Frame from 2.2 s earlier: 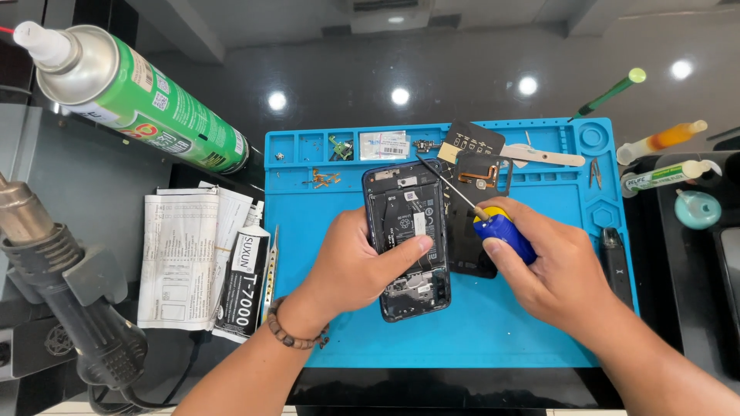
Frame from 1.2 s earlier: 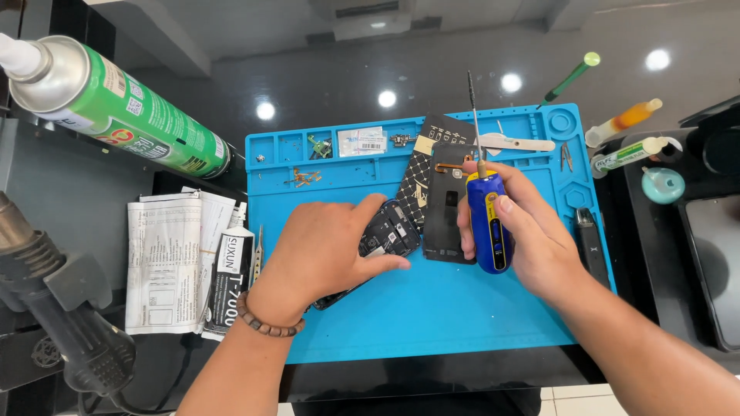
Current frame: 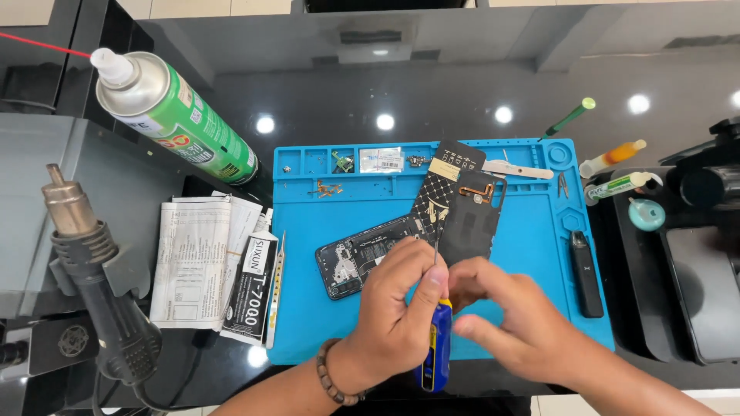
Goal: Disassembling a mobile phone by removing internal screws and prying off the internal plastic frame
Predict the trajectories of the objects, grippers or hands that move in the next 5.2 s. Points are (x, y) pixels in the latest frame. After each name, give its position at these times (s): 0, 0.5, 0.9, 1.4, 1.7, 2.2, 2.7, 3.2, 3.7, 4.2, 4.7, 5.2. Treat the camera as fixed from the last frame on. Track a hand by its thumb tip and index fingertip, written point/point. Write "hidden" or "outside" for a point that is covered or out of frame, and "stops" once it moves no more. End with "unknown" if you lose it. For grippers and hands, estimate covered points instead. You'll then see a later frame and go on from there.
blue and yellow rotary tool: (437, 329) (468, 332) (458, 314) (462, 318) (462, 319) (460, 323) (463, 325) (467, 324) (473, 330) (461, 329) (451, 330) (442, 326)
small black clump of adhesive: (437, 239) (459, 246) (450, 241) (455, 244) (456, 242) (455, 249) (458, 246) (463, 236) (563, 176) hidden hidden hidden
left hand: (439, 266)/(438, 300) (469, 274)/(471, 316) (456, 272)/(464, 307) (465, 278)/(473, 308) (465, 279)/(475, 309) (461, 284)/(465, 320) (467, 284)/(475, 314) (471, 286)/(476, 319) (482, 292)/(475, 325) (466, 282)/(471, 317) (457, 279)/(457, 313) (446, 277)/(450, 307)
right hand: (457, 323)/(443, 291) (457, 263)/(463, 269) (451, 252)/(458, 262) (457, 250)/(459, 256) (458, 245)/(460, 252) (460, 249)/(445, 256) (460, 248)/(458, 255) (465, 239)/(461, 244) (559, 182)/(557, 184) (527, 202)/(516, 242) (540, 202)/(526, 209) outside

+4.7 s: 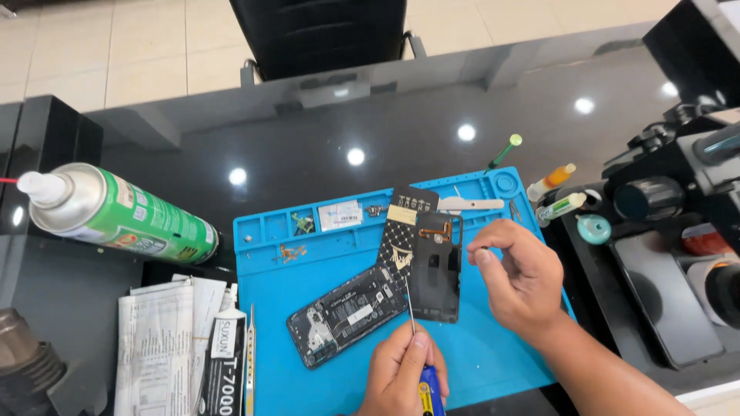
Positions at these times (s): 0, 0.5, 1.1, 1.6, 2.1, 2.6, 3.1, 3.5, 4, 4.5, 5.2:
opened smartphone with exposed battery: (347, 315) (347, 315) (347, 315) (347, 315) (347, 315) (347, 315) (355, 308) (371, 343) (442, 374) (436, 371) (436, 371)
blue and yellow rotary tool: (428, 384) (419, 380) (414, 373) (398, 355) (387, 350) (511, 291) (497, 288) (505, 271) (488, 224) (484, 230) (487, 230)
black phone back cover with orange flex cable: (436, 267) (436, 267) (436, 267) (436, 267) (436, 267) (436, 267) (436, 267) (436, 267) (436, 267) (437, 252) (414, 234)
left hand: (425, 329)/(431, 363) (416, 327)/(425, 357) (410, 322)/(418, 353) (388, 310)/(403, 340) (332, 328)/(367, 325) (367, 320)/(352, 273) (366, 336)/(354, 282) (381, 374)/(375, 312) (453, 412)/(461, 354) (484, 297)/(449, 225) (450, 263)/(412, 197)
right hand: (484, 246)/(473, 254) (707, 268)/(686, 245) (433, 271)/(429, 225) (412, 330)/(393, 290) (398, 380)/(386, 281) (507, 313)/(519, 256) (494, 306)/(506, 262) (500, 289)/(514, 245) (484, 243)/(502, 201) (481, 247)/(496, 204) (483, 249)/(497, 203)

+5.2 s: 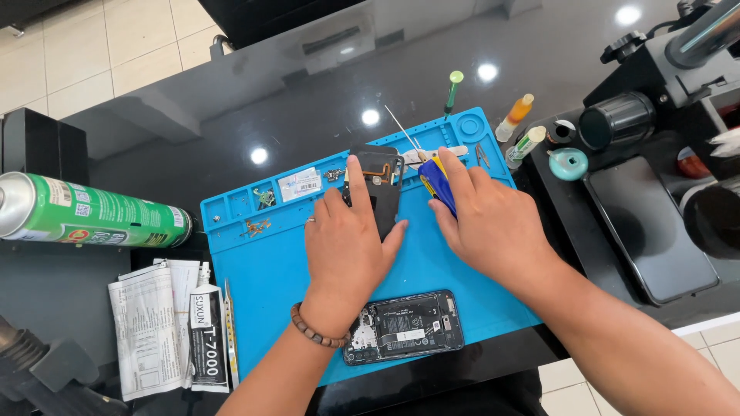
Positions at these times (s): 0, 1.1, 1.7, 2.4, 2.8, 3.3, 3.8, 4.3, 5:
opened smartphone with exposed battery: (402, 327) (402, 327) (401, 326) (350, 296) (328, 230) (227, 224) (214, 230) (206, 231) (207, 237)
blue and yellow rotary tool: (437, 181) (434, 190) (419, 189) (399, 241) (399, 220) (378, 254) (381, 257) (379, 255) (382, 251)
black phone back cover with orange flex cable: (379, 194) (330, 180) stops
left hand: (407, 221)/(352, 157) (357, 263)/(336, 190) (358, 359)/(358, 306) (305, 298)/(291, 249) (304, 237)/(290, 202) (201, 226)/(164, 207) (193, 234)/(144, 216) (184, 236)/(135, 221) (186, 242)/(132, 228)
right hand: (435, 202)/(445, 151) (431, 206)/(437, 156) (418, 205)/(419, 164) (379, 270)/(382, 249) (366, 252)/(378, 228) (379, 263)/(366, 248) (379, 267)/(371, 256) (378, 264)/(368, 253) (377, 262)/(369, 243)

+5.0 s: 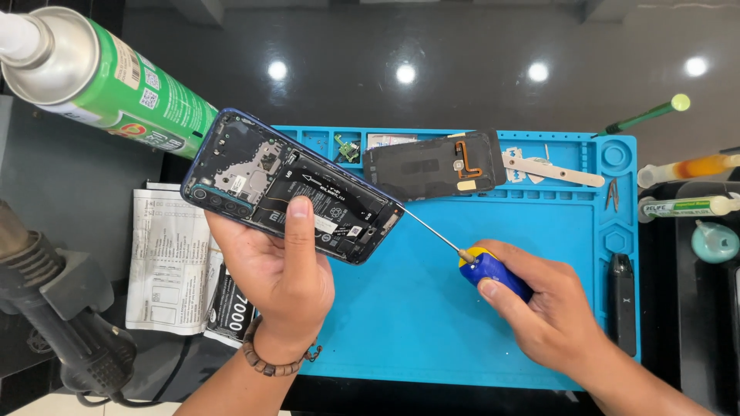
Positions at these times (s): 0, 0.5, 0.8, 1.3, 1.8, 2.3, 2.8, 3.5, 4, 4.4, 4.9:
opened smartphone with exposed battery: (293, 186) (300, 191) (311, 194) (328, 202) (361, 245) (342, 221) (348, 225) (365, 232) (375, 239) (382, 240) (386, 244)
blue and yellow rotary tool: (489, 272) (491, 268) (491, 267) (491, 268) (522, 253) (487, 277) (489, 275) (492, 269) stops
left hand: (297, 202)/(229, 157) (303, 204)/(242, 151) (311, 207)/(255, 154) (331, 214)/(281, 165) (369, 266)/(328, 214) (353, 241)/(310, 191) (360, 241)/(320, 194) (374, 249)/(341, 197) (384, 253)/(357, 203) (392, 258)/(365, 209) (395, 261)/(368, 213)
right hand: (484, 284)/(470, 254) (483, 282)/(473, 249) (484, 280)/(473, 251) (486, 279)/(475, 250) (522, 257)/(506, 229) (482, 291)/(466, 257) (485, 288)/(469, 257) (485, 283)/(478, 248) stops

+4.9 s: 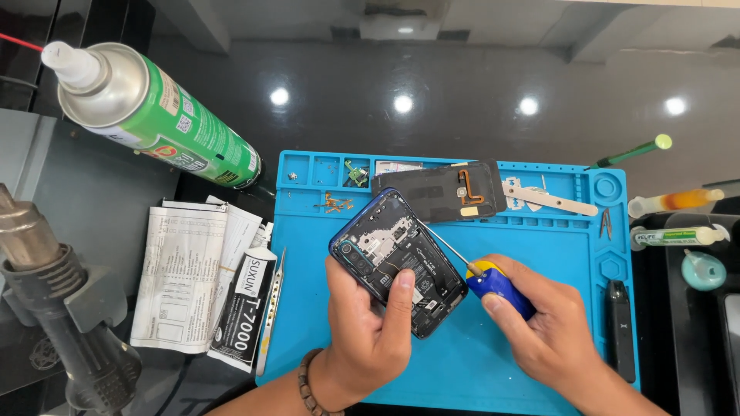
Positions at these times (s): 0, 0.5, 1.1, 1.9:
opened smartphone with exposed battery: (399, 262) (402, 264) (408, 267) (412, 275)
left hand: (407, 279)/(380, 233) (412, 281)/(386, 240) (420, 282)/(388, 236) (418, 283)/(393, 240)
right hand: (488, 298)/(481, 267) (489, 295)/(482, 264) (490, 292)/(486, 259) (495, 289)/(492, 257)

